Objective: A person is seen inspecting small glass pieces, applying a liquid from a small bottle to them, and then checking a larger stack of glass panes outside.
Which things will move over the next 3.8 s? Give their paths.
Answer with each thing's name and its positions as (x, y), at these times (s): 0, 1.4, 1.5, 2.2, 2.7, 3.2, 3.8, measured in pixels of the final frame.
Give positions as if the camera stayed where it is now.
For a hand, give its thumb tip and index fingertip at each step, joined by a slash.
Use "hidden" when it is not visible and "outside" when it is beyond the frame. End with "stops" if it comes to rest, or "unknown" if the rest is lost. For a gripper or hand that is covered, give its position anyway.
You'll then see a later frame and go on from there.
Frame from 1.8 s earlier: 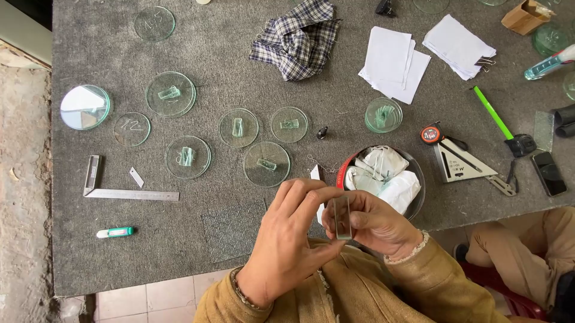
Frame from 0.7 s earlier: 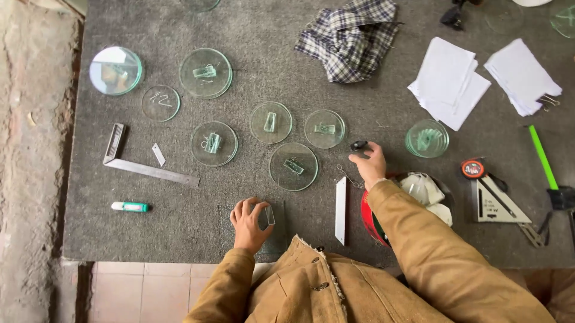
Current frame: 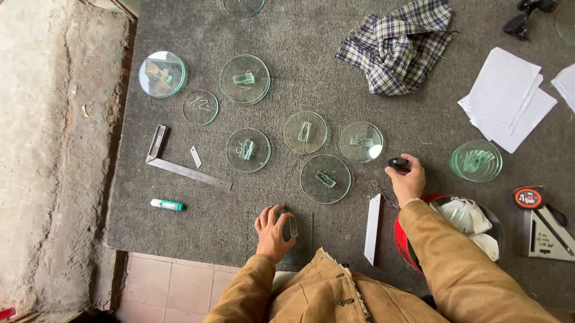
left hand: (292, 240)/(291, 218) (293, 239)/(291, 218) (294, 239)/(291, 218) (294, 237)/(292, 216) (294, 231)/(290, 211) (264, 213)/(254, 195) (260, 213)/(248, 195)
right hand: (386, 169)/(402, 157) (387, 179)/(413, 161) (387, 180)/(415, 162) (378, 185)/(410, 168) stops

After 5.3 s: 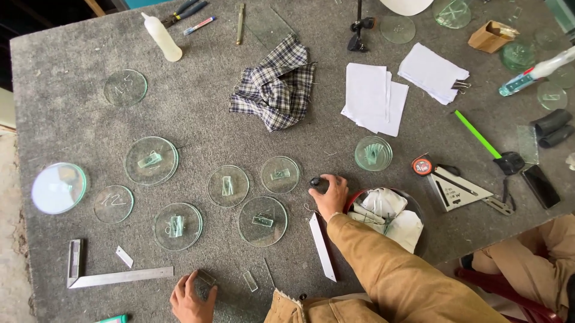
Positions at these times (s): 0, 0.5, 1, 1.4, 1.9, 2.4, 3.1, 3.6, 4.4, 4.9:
small black glue bottle: (319, 184) (306, 231) (292, 302) (281, 287) (267, 286) (266, 285) (266, 286) (267, 285) (269, 284) (230, 322)
small black bottle cap: hidden hidden (270, 312) (230, 312) outside outside outside outside outside outside
left hand: (215, 287)/(194, 271) (246, 275)/(239, 261) (268, 315)/(269, 313) (223, 313)/(227, 317) outside outside outside outside outside outside
right hand: (311, 190)/(322, 178) (297, 241)/(301, 231) (292, 312)/(286, 300) (282, 299)/(279, 284) (265, 295)/(269, 283) (264, 295)/(268, 283) (265, 295)/(268, 285) (265, 294)/(269, 285) (273, 290)/(274, 278) outside/(230, 313)

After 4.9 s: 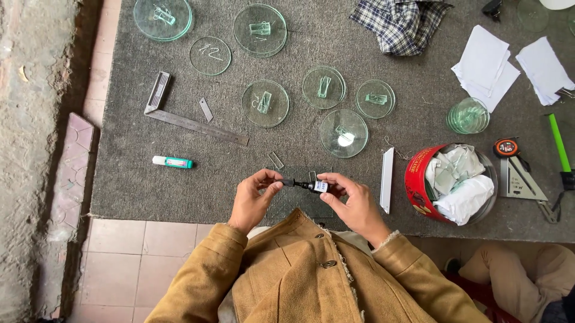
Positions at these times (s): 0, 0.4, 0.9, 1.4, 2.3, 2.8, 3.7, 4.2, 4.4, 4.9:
small rectangular glass piece: (313, 177) hidden hidden hidden (315, 180) (314, 181) (307, 181) (319, 204) (319, 210) (308, 205)
small rectangular glass piece: (276, 161) (276, 161) (276, 161) (276, 160) (315, 179) (314, 180) (307, 180) (319, 204) (320, 211) (308, 206)
small black glue bottle: (316, 187) (308, 192) (267, 187) (236, 191) stops
small black bottle cap: (287, 182) (289, 188) (251, 188) hidden hidden hidden hidden hidden hidden hidden
left hand: (283, 183)/(283, 180) (286, 189)/(284, 185) (247, 190)/(248, 188) (231, 196)/(231, 191) (239, 196)/(233, 182) (236, 196)/(233, 182) (292, 184)/(303, 173) (313, 211)/(328, 191) (314, 216)/(329, 190) (305, 215)/(312, 200)
right hand: (322, 195)/(320, 178) (319, 184)/(309, 178) (292, 189)/(291, 170) (281, 170)/(272, 153) (318, 190)/(315, 170) (318, 192)/(313, 169) (313, 194)/(306, 163) (324, 216)/(317, 182) (326, 223)/(315, 187) (323, 244)/(318, 177)

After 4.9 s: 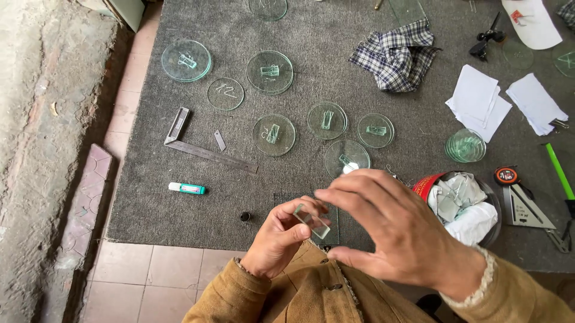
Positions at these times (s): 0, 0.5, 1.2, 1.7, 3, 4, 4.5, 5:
small rectangular glass piece: (312, 222) (308, 224) (313, 229) (316, 229) (325, 216) (326, 214) (332, 222) (333, 225)
small rectangular glass piece: (312, 222) (309, 223) (315, 228) (319, 227) (328, 212) (330, 210) (336, 220) (338, 223)
left hand: (309, 230)/(315, 217) (307, 234)/(310, 220) (314, 241)/(314, 225) (317, 241)/(317, 223) (315, 210)/(309, 219) (316, 209)/(311, 215) (335, 236)/(328, 204) (330, 235)/(325, 212)
right hand: (325, 254)/(320, 193) (326, 234)/(315, 236) (323, 234)/(323, 241) (327, 233)/(331, 241) (333, 222)/(336, 228) (334, 219)/(336, 228) (345, 228)/(342, 234) (348, 231)/(343, 237)

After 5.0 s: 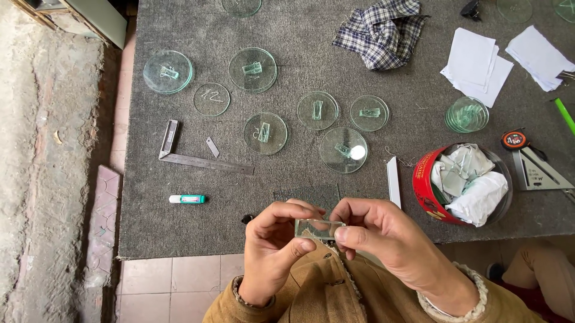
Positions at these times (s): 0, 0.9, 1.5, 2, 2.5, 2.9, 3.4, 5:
small rectangular glass piece: (319, 230) (317, 232) (307, 231) (311, 233) (314, 237) (310, 243) (323, 233) (302, 261)
small rectangular glass piece: (319, 230) (317, 232) (307, 231) (311, 233) (314, 237) (310, 243) hidden (302, 261)
left hand: (313, 242)/(308, 217) (310, 244)/(305, 221) (298, 241)/(296, 219) (302, 245)/(301, 220) (305, 248)/(303, 226) (301, 254)/(298, 234) unknown
right hand: (335, 233)/(332, 239) (333, 242)/(335, 221) (337, 236)/(322, 239) (337, 239)/(327, 240) (337, 242)/(336, 245) (331, 244)/(333, 252) (334, 235)/(327, 235) (309, 264)/(312, 249)

